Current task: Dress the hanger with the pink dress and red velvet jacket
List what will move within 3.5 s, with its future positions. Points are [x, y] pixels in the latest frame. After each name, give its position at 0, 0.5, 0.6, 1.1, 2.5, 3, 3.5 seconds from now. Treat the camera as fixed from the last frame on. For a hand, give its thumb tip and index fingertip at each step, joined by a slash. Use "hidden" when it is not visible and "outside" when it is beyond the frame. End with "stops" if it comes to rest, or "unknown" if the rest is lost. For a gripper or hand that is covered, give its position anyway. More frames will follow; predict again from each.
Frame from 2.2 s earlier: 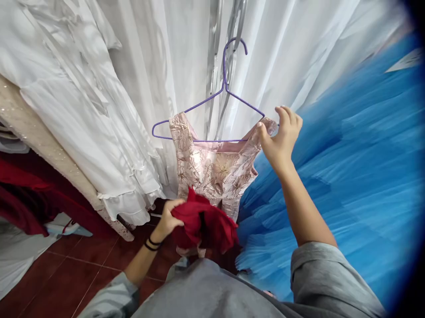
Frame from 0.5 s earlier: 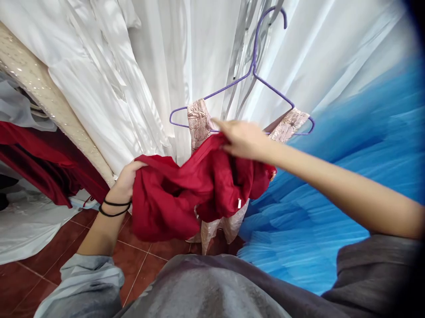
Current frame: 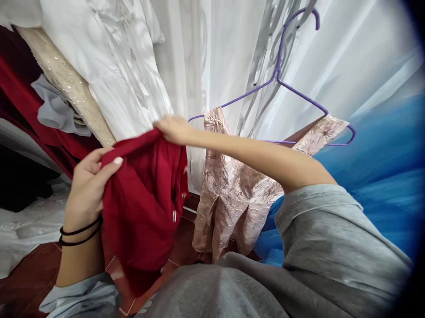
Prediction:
red velvet jacket: [145, 203] [188, 104] [204, 126] [213, 152] [215, 161] [215, 168] [213, 145]
left hand: [128, 162]/[119, 151] [179, 100]/[173, 102] [202, 93]/[202, 95] [209, 115]/[206, 127] [200, 123]/[197, 140] unknown
right hand: [162, 130]/[157, 132] [211, 67]/[212, 69] [221, 69]/[226, 62] unknown

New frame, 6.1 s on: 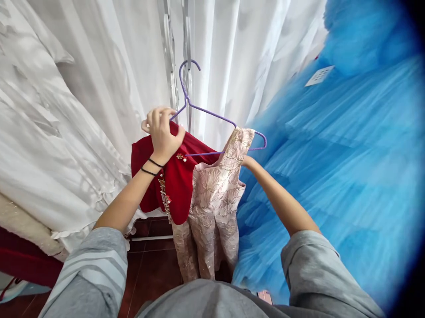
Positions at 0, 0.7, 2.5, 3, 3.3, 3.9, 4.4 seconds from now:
red velvet jacket: [169, 175] [179, 149] [176, 155] [177, 154] [185, 154] [187, 169] [188, 173]
pink brocade dress: [212, 199] [209, 196] hidden hidden hidden [197, 244] [197, 244]
left hand: [181, 127]/[179, 119] [228, 132]/[219, 140] unknown

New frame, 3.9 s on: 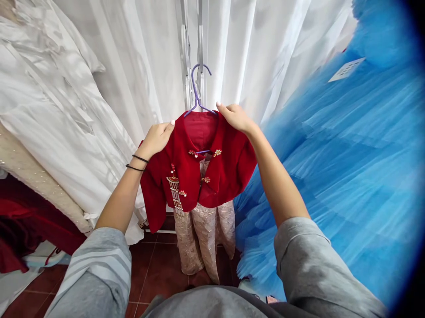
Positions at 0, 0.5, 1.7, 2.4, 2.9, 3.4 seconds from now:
left hand: [176, 121]/[169, 135] [182, 120]/[179, 125] [185, 155]/[184, 158] [196, 157]/[199, 134] [192, 145]/[190, 144] [188, 152]/[186, 136]
right hand: [212, 103]/[218, 119] [212, 130]/[224, 117] [227, 183]/[222, 176] [178, 188]/[180, 174] [229, 200]/[228, 201] [234, 195]/[244, 194]

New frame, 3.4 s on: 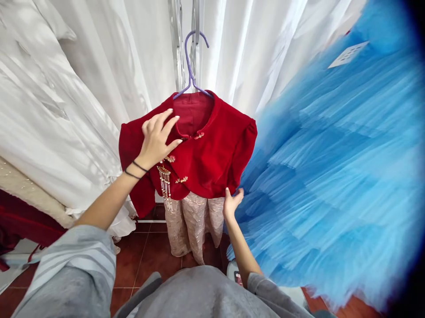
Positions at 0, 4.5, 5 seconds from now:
pink brocade dress: [195, 216] [167, 225] [164, 202]
left hand: [180, 141]/[178, 122] [124, 200]/[133, 202] [116, 156]/[111, 149]
right hand: [228, 186]/[238, 185] [206, 189]/[205, 183] [232, 158]/[232, 156]

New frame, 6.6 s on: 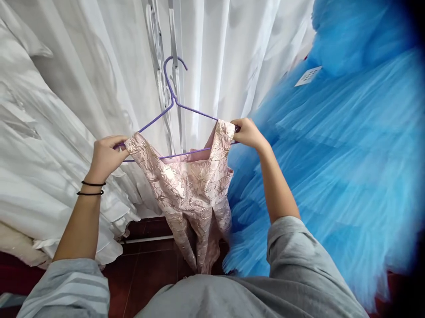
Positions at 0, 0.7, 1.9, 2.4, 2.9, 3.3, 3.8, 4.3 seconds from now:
red velvet jacket: hidden hidden hidden hidden [179, 232] [177, 227] [198, 221] [178, 214]
pink brocade dress: [193, 194] [181, 193] [174, 195] [172, 193] [155, 191] stops
left hand: [129, 147]/[132, 143] [140, 123]/[136, 130] unknown
right hand: [227, 137]/[232, 136] [213, 122]/[217, 126] [221, 148]/[224, 127] [219, 147]/[224, 127] [194, 193]/[200, 159] [188, 187]/[178, 181] unknown

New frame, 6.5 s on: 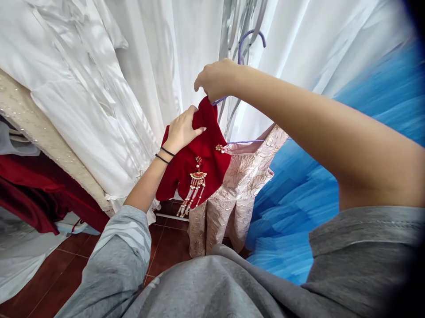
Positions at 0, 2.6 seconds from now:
purple hanger: [239, 62] [242, 88]
left hand: [202, 130]/[199, 115] [211, 118]/[198, 125]

